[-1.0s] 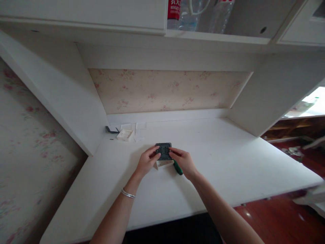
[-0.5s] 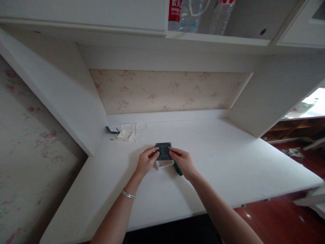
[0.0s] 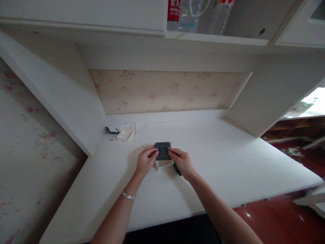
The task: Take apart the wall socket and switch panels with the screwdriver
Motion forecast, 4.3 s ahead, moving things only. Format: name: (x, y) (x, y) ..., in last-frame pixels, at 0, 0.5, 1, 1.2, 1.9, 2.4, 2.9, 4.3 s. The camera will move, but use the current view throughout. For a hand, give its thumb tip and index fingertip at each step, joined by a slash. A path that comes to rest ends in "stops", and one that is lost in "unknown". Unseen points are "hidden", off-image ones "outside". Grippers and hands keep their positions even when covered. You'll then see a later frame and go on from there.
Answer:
black square socket panel: (162, 151) (162, 151) (161, 150) (163, 146) (172, 139) (160, 135) (145, 140) (151, 125)
left hand: (157, 152)/(159, 151) (157, 151)/(158, 151) (155, 150)/(155, 150) (156, 149)/(156, 148) (147, 131)/(146, 131) (154, 138)/(155, 142) (143, 142)/(144, 144) (150, 127)/(150, 129)
right hand: (170, 153)/(168, 149) (169, 152)/(167, 151) (167, 151)/(164, 150) (168, 148)/(165, 147) (176, 137)/(176, 138) (164, 134)/(162, 136) (149, 132)/(148, 131) (172, 171)/(170, 166)

